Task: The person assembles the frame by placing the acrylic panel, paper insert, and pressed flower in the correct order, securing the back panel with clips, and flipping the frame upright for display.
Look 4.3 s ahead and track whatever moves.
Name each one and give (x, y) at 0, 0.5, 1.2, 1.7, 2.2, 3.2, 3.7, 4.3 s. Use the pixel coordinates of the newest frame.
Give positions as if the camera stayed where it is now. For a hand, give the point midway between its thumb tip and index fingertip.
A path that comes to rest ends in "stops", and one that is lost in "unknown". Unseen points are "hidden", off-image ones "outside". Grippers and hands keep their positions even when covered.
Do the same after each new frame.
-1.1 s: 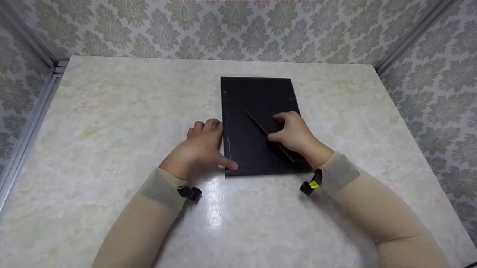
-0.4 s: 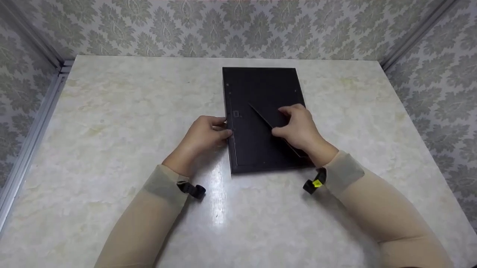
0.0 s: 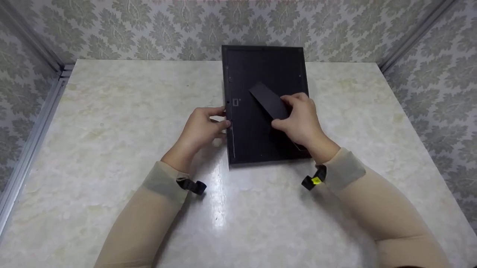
black picture frame with pressed flowers: (268, 106) (269, 78) (272, 55) (272, 66) (269, 76) (271, 83) (271, 82) (278, 81)
left hand: (226, 115) (222, 94) (220, 76) (219, 73) (216, 83) (212, 85) (216, 87) (233, 112)
right hand: (274, 109) (277, 92) (275, 84) (274, 89) (274, 105) (361, 57) (354, 49) (347, 27)

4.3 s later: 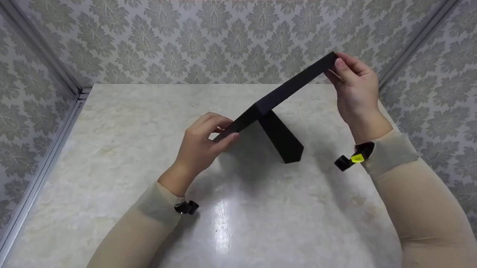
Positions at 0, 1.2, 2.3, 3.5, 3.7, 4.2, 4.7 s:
black picture frame with pressed flowers: (272, 101) (269, 110) (265, 115) (268, 116) (269, 116) (266, 115) hidden
left hand: (232, 129) (269, 147) (230, 103) (221, 116) (218, 121) (213, 128) unknown
right hand: (330, 55) (294, 39) (320, 107) (334, 91) (334, 85) (329, 71) unknown

